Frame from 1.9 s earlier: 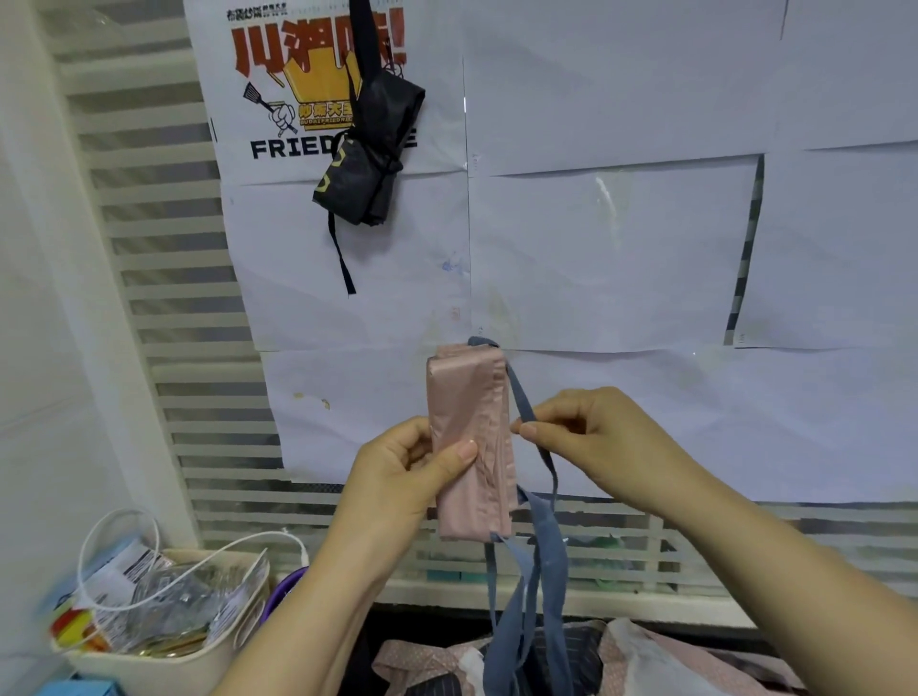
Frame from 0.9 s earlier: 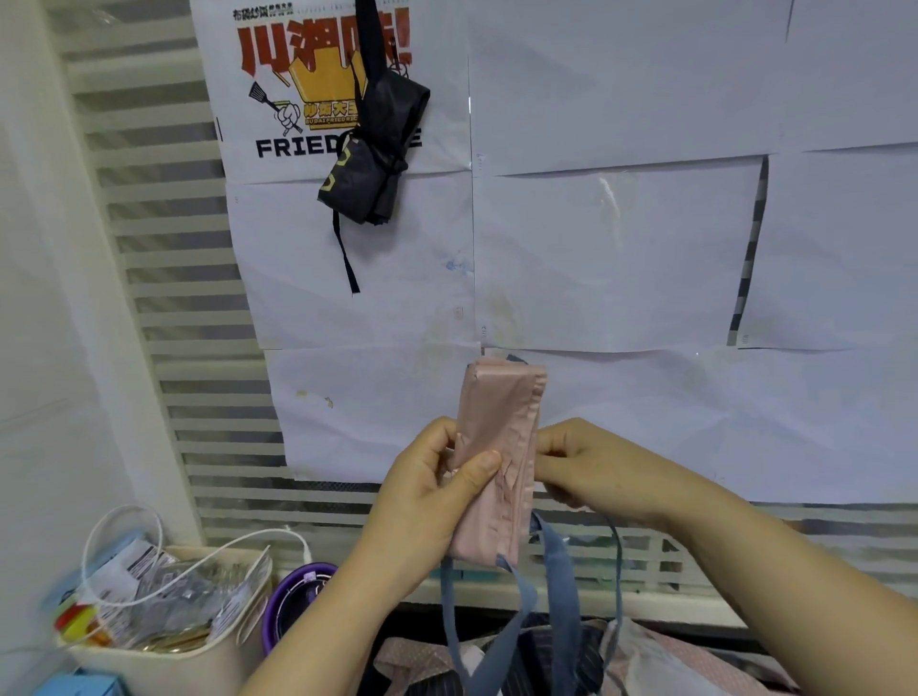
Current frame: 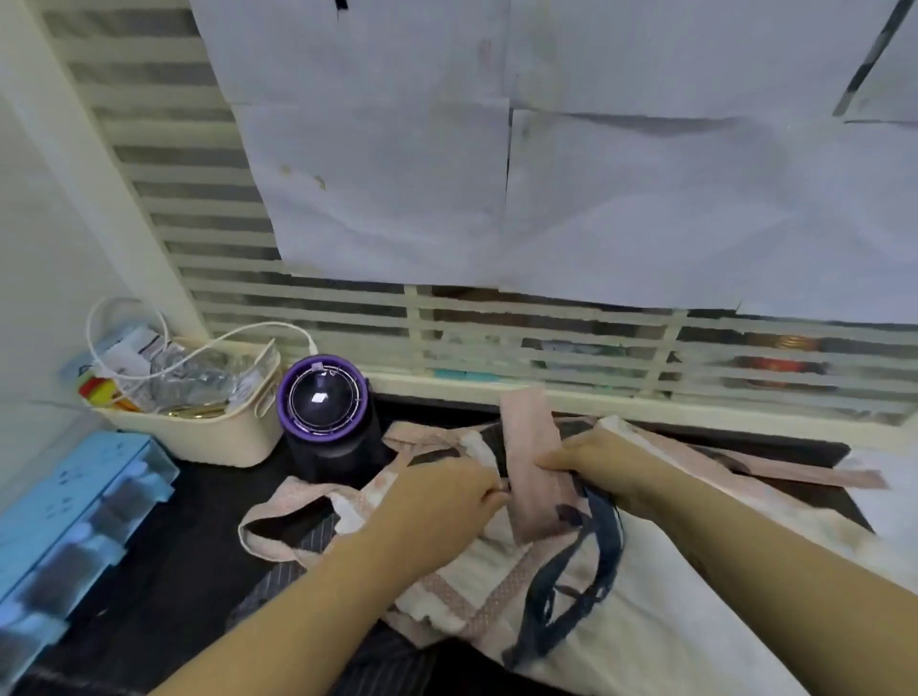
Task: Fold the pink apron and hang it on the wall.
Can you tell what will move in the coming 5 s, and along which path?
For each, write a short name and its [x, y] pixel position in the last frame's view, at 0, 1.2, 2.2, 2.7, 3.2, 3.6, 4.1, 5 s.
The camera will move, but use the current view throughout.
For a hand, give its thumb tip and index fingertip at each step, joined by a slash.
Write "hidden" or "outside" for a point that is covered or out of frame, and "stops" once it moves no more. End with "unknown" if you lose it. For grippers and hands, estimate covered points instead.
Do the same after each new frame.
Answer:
pink apron with blue straps: [536, 466] [514, 601] [515, 606] [505, 590] [506, 589] [511, 596] [509, 594] [515, 605]
left hand: [511, 478]/[487, 494] [521, 565]/[544, 567] [498, 547]/[524, 599] [530, 613]/[535, 611] [538, 637]/[535, 644] [534, 630]/[527, 638] [531, 628]/[528, 624] [462, 596]/[455, 609]
right hand: [533, 460]/[541, 478] [528, 534]/[503, 510] [572, 579]/[584, 594] [511, 548]/[518, 572] [528, 534]/[523, 525] [638, 494]/[638, 482] [520, 564]/[540, 587] [548, 551]/[568, 594]

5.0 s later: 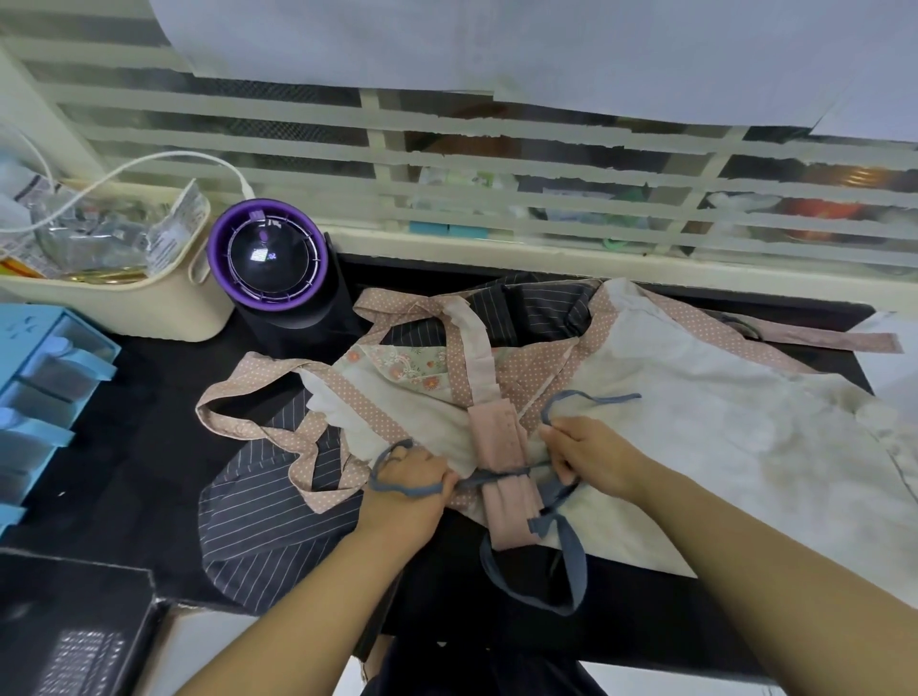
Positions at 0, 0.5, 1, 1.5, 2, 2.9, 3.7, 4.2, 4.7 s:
pink apron with blue straps: [503, 474] [506, 477] [507, 480] [508, 480] [504, 477] [506, 474] [499, 485] [501, 484] [508, 436]
left hand: [448, 466]/[441, 476] [526, 452]/[535, 458] [520, 441]/[531, 475] [522, 442]/[520, 455] [492, 527]/[512, 486] [514, 478]/[517, 458] [472, 485]/[454, 507] [500, 473]/[473, 440] [518, 417]/[506, 403]
right hand: [541, 423]/[561, 464] [540, 438]/[533, 467] [525, 429]/[509, 434] [517, 460]/[513, 462] [520, 463]/[537, 470] [511, 472]/[512, 475] [546, 446]/[553, 456] [580, 441]/[587, 435] [554, 517]/[551, 497]

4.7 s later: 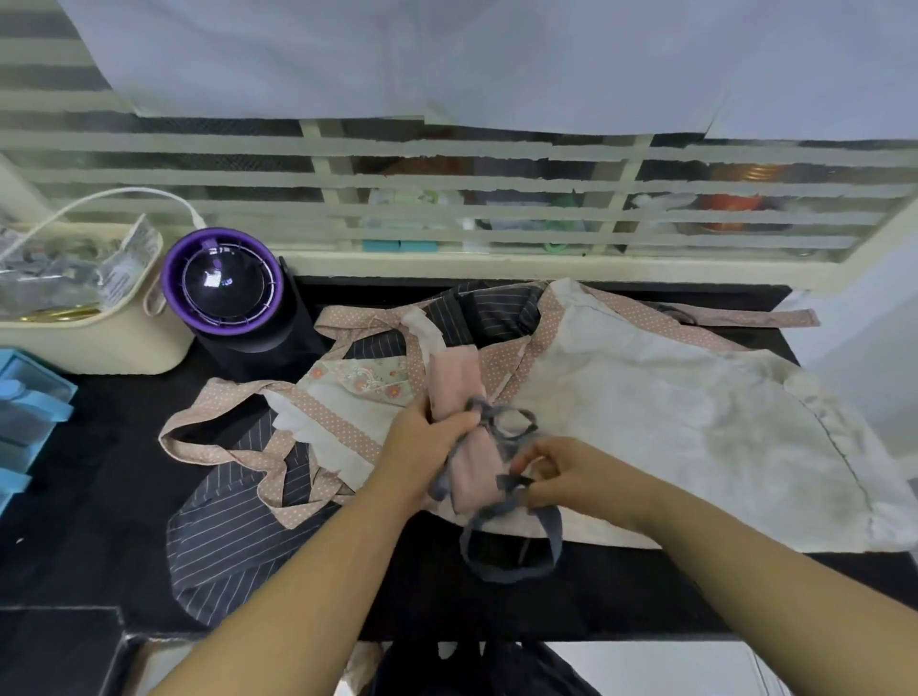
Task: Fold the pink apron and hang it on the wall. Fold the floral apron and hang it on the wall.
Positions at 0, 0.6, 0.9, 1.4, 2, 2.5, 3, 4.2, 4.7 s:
pink apron with blue straps: [466, 431] [214, 92] [228, 170] outside outside outside hidden hidden hidden
floral apron with pink dotted trim: [574, 402] [574, 402] [574, 402] hidden hidden hidden hidden [565, 402] [543, 462]
left hand: [474, 412]/[463, 401] [206, 53]/[203, 32] [153, 81]/[188, 106] unknown
right hand: [513, 501]/[510, 483] [674, 54]/[676, 68] unknown

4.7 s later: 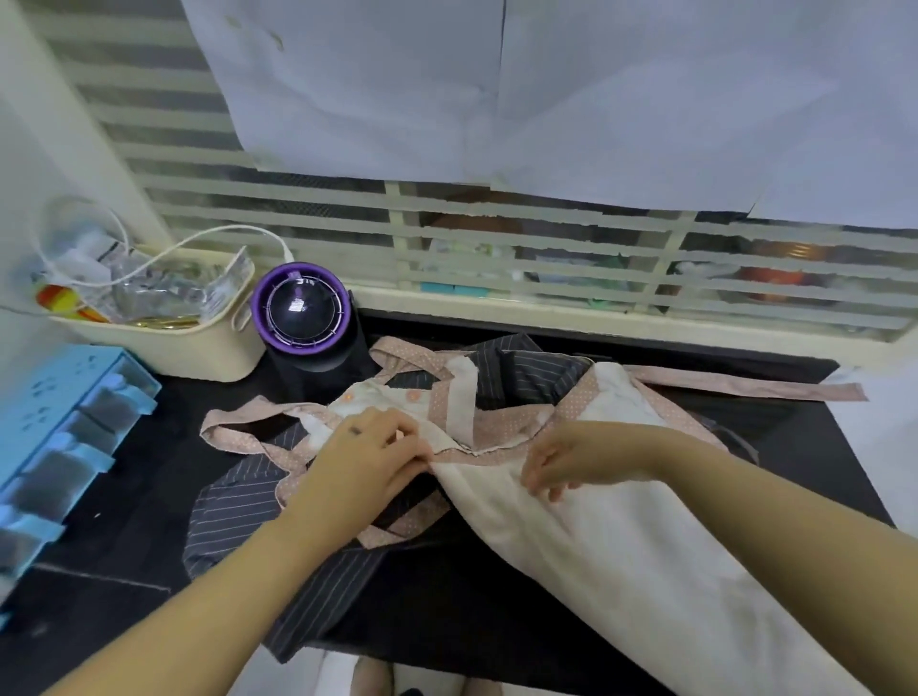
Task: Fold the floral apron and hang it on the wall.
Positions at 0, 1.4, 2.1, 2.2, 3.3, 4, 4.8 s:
floral apron with pink dotted trim: [574, 502] [740, 201] outside [587, 18] [709, 153] [721, 147] [688, 191]
left hand: [425, 459]/[423, 454] [584, 102]/[589, 96] outside outside [448, 350]/[423, 334] [610, 56]/[583, 72] [555, 321]/[541, 319]
right hand: [527, 480]/[524, 491] outside outside outside outside outside outside

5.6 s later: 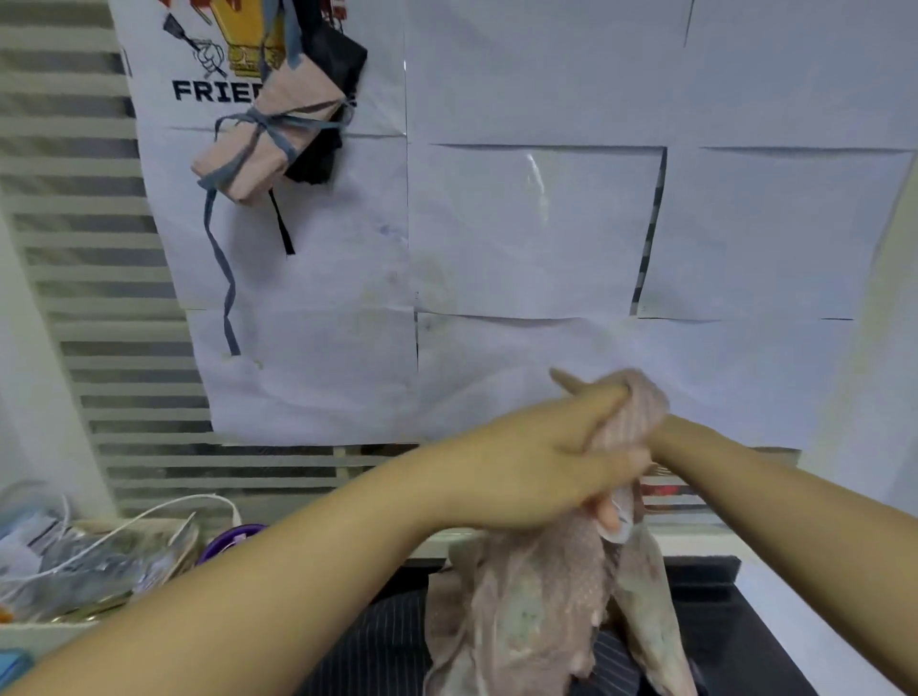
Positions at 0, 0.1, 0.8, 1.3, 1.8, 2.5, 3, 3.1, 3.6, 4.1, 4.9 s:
floral apron with pink dotted trim: [552, 581] [584, 584] [514, 466] [403, 465] [401, 479] [461, 469] [510, 502] [503, 499] [504, 501] [495, 514] outside
left hand: [650, 454]/[647, 437] [606, 557]/[620, 546] [430, 375]/[438, 374] [375, 317]/[388, 314] [375, 314]/[387, 312] [410, 349]/[409, 330] [332, 430]/[348, 411] [325, 407]/[337, 392] [340, 415]/[312, 416] [265, 354]/[281, 342] outside
right hand: [561, 414]/[550, 403] [586, 381]/[574, 336] [610, 341]/[598, 295] [615, 484]/[600, 437] [607, 629]/[619, 590] [613, 371]/[584, 342] [677, 346]/[645, 319] [681, 360]/[654, 334] [701, 361]/[682, 357] [744, 416]/[743, 420] outside

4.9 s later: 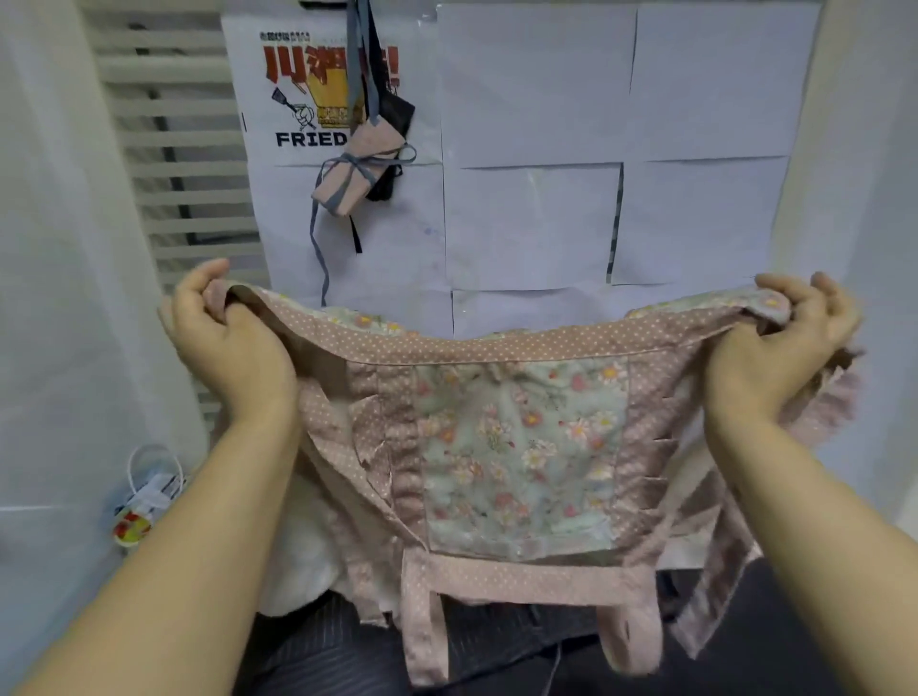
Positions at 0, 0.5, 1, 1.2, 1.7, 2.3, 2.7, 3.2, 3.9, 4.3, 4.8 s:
floral apron with pink dotted trim: [516, 459] [520, 576] [507, 572] [509, 574] [509, 576] [512, 583] [508, 586] [510, 586] [505, 583] [509, 591] [504, 578]
left hand: [217, 307]/[222, 260] [329, 469]/[349, 460] [335, 556]/[338, 528] [402, 565]/[401, 558] [455, 562]/[461, 576] [437, 683]/outside outside/[465, 641] [448, 683]/[425, 681] [332, 638]/[307, 620] [354, 648]/[325, 626] [342, 575]/[313, 594]
right hand: [762, 321]/[760, 278] [637, 437]/[623, 419] [588, 531]/[585, 511] [563, 568]/[581, 546] [585, 546]/[583, 535] [610, 650]/[606, 648] outside/[556, 616] [457, 681]/[460, 645] [469, 610]/[468, 596] [428, 687]/[431, 620] [436, 688]/[438, 625]

